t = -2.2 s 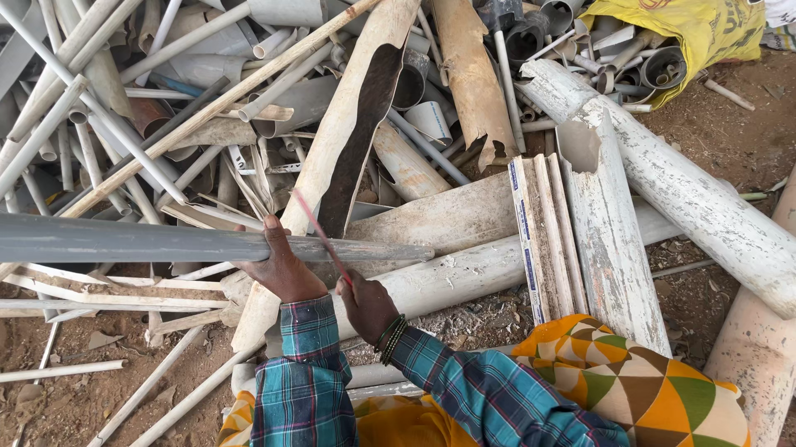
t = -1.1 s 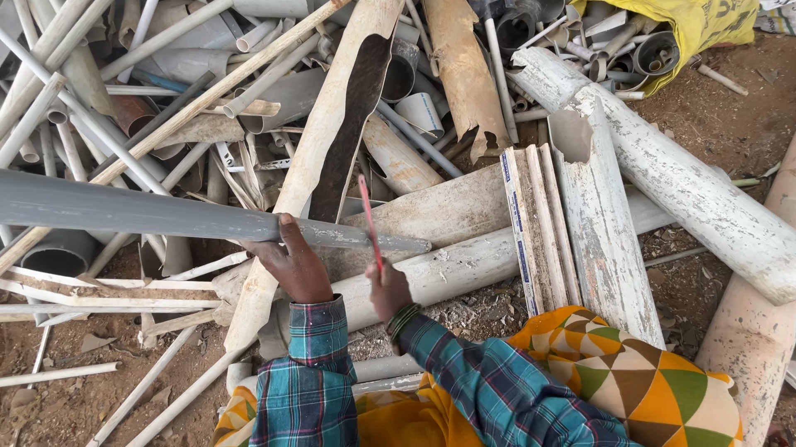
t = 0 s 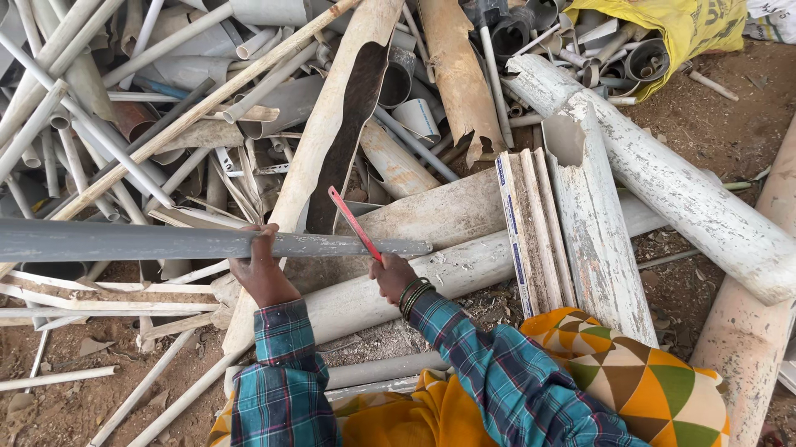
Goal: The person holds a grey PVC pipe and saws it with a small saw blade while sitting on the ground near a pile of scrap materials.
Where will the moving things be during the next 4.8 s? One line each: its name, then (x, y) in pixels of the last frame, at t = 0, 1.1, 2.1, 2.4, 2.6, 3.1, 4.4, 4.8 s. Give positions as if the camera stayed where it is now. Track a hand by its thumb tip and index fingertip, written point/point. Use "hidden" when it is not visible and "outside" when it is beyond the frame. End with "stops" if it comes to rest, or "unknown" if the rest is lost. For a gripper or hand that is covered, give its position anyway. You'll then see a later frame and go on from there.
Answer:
long grey PVC pipe: (199, 243) (194, 230) (209, 243) (206, 256) (215, 236) (208, 262) (205, 246) (201, 236)
red saw blade with brown handle: (374, 253) (399, 261) (357, 270) (424, 269) (365, 261) (379, 260) (346, 257) (381, 258)
left hand: (266, 232)/(257, 227) (279, 226)/(275, 219) (261, 230)/(225, 238) (256, 228)/(222, 243) (276, 230)/(239, 232) (257, 244)/(217, 253) (274, 243)/(240, 236) (290, 223)/(264, 230)
right hand: (369, 260)/(374, 276) (394, 270)/(390, 281) (357, 282)/(357, 300) (412, 277)/(409, 286) (362, 272)/(359, 286) (379, 267)/(377, 286) (348, 271)/(346, 282) (379, 265)/(378, 281)

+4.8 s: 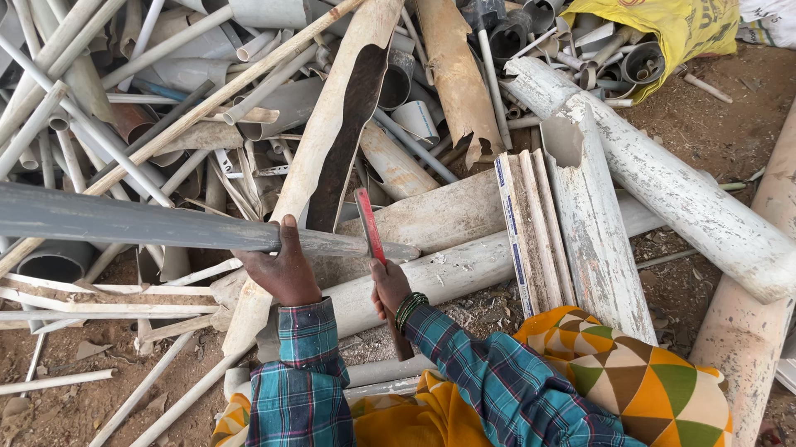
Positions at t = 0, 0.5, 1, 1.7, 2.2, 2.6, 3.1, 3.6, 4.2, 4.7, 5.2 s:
long grey PVC pipe: (199, 228) (182, 221) (181, 208) (183, 221) (179, 238) (171, 221) (165, 222) (185, 245) (182, 221) (184, 219) (182, 246)
red saw blade with brown handle: (378, 253) (377, 249) (397, 260) (347, 252) (327, 257) (388, 259) (399, 265) (381, 258) (399, 257) (403, 257) (393, 266)
left hand: (288, 217)/(262, 224) (293, 217)/(267, 221) (305, 214)/(278, 211) (296, 223)/(264, 224) (272, 228)/(245, 231) (284, 222)/(254, 224) (279, 219)/(262, 216) (260, 242)/(249, 231) (307, 235)/(288, 213) (311, 217)/(302, 225) (249, 226)/(245, 225)
right hand: (376, 260)/(375, 276) (375, 255)/(375, 277) (388, 258)/(389, 278) (349, 266)/(347, 272) (331, 274)/(331, 288) (383, 264)/(378, 274) (396, 267)/(392, 276) (374, 262)/(375, 275) (392, 258)/(387, 277) (399, 258)/(395, 274) (386, 269)/(386, 285)

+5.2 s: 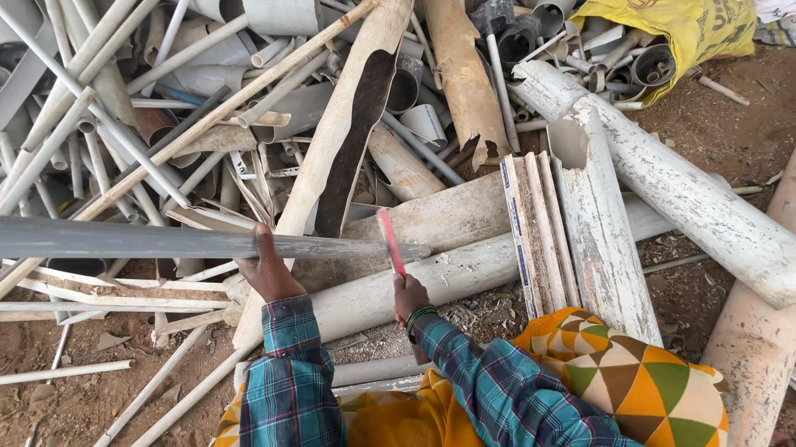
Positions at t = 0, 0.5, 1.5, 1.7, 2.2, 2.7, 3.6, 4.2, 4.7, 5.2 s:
long grey PVC pipe: (199, 243) (175, 234) (187, 202) (190, 226) (199, 231) (191, 219) (202, 180) (203, 193) (205, 188) (210, 218)
red saw blade with brown handle: (399, 267) (430, 272) (357, 246) (392, 254) (388, 257) (388, 255) (374, 232) (385, 246) (383, 250) (358, 247)
left hand: (261, 225)/(257, 224) (283, 222)/(278, 218) (293, 208)/(285, 201) (272, 224)/(255, 220) (296, 220)/(284, 222) (299, 222)/(294, 223) (327, 201)/(310, 204) (313, 203)/(300, 204) (319, 203)/(293, 206) (313, 214)/(306, 219)
right hand: (392, 270)/(392, 285) (421, 270)/(419, 290) (353, 255)/(353, 271) (384, 255)/(388, 272) (382, 262)/(384, 276) (385, 262)/(382, 275) (374, 246)/(374, 270) (382, 255)/(382, 276) (378, 261)/(378, 280) (367, 261)/(368, 278)

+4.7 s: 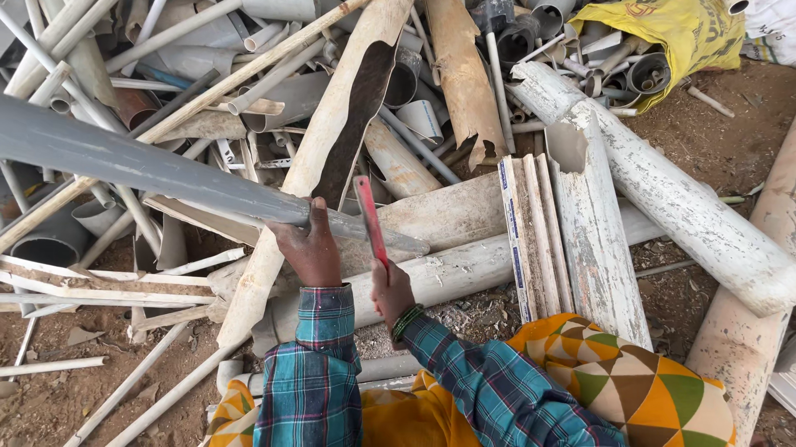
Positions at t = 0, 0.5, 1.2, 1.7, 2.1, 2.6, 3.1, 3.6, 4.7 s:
long grey PVC pipe: (199, 184) (203, 214) (204, 219) (201, 218) (202, 223) (209, 197) (204, 224) (206, 213) (212, 204)
red saw blade with brown handle: (379, 252) (354, 248) (402, 254) (400, 252) (360, 250) (386, 246) (366, 258) (367, 250) (429, 269)
left hand: (318, 202)/(290, 205) (310, 213)/(302, 218) (299, 208)/(283, 213) (291, 207)/(280, 215) (278, 206)/(267, 214) (310, 204)/(290, 204) (287, 219)/(239, 232) (300, 217)/(257, 219) (307, 211)/(271, 208)
right hand: (374, 263)/(373, 282) (363, 262)/(363, 280) (399, 259)/(401, 282) (398, 257)/(397, 279) (361, 263)/(359, 280) (381, 257)/(377, 275) (365, 272)/(363, 290) (368, 262)/(368, 285) (420, 280)/(423, 286)

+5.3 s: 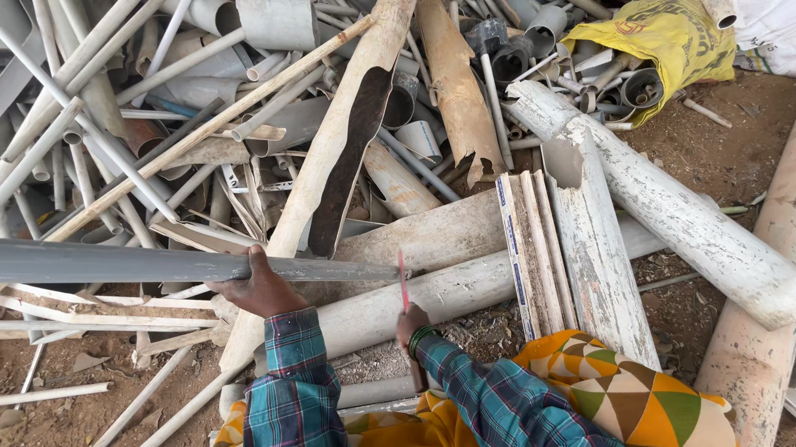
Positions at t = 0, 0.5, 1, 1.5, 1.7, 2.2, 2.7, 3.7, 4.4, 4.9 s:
long grey PVC pipe: (199, 267) (178, 269) (163, 256) (147, 231) (143, 212) (137, 186) (140, 191) (141, 183) (137, 201) (119, 160)
red saw blade with brown handle: (405, 298) (400, 302) (403, 305) (400, 307) (341, 276) (343, 270) (340, 266) (341, 264) (397, 280) (382, 260)
left hand: (255, 247)/(202, 265) (259, 254)/(207, 271) (269, 250)/(221, 260) (284, 241)/(232, 251) (290, 233)/(241, 243) (297, 224)/(266, 224) (294, 226)/(274, 230) (302, 225)/(280, 226) (295, 227)/(276, 229) (317, 226)/(302, 229)
right hand: (401, 308)/(402, 311) (389, 307)/(388, 312) (394, 310)/(394, 315) (387, 309)/(387, 315) (350, 307)/(353, 297) (345, 292)/(342, 288) (347, 293)/(346, 294) (351, 293)/(350, 291) (393, 291)/(393, 294) (378, 271)/(382, 281)

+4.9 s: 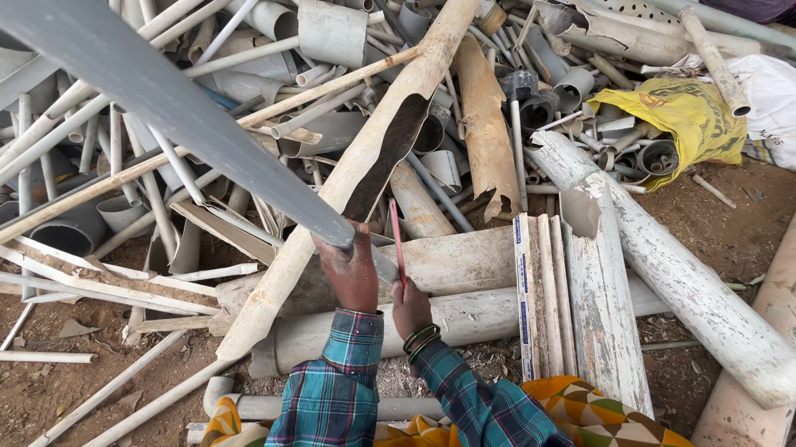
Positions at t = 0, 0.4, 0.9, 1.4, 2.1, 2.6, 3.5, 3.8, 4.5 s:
long grey PVC pipe: (199, 128) (202, 132) (200, 120) (193, 152) (184, 118) (190, 107) (204, 167) (203, 150) (214, 160)
red saw blade with brown handle: (402, 269) (369, 245) (372, 245) (376, 255) (391, 259) (386, 264) (392, 277) (417, 302) (409, 297)
left hand: (364, 223)/(346, 224) (358, 219)/(331, 213) (357, 224)/(312, 219) (348, 223)/(322, 224) (360, 225)/(339, 226) (362, 222)/(333, 211) (345, 223)/(311, 220) (350, 226)/(321, 217) (346, 224)/(320, 220)
right hand: (398, 279)/(398, 289) (380, 272)/(377, 283) (380, 276)/(375, 280) (377, 279)/(378, 295) (389, 279)/(390, 283) (380, 283)/(378, 281) (386, 289)/(379, 301) (409, 310)/(408, 317) (399, 305)/(394, 314)

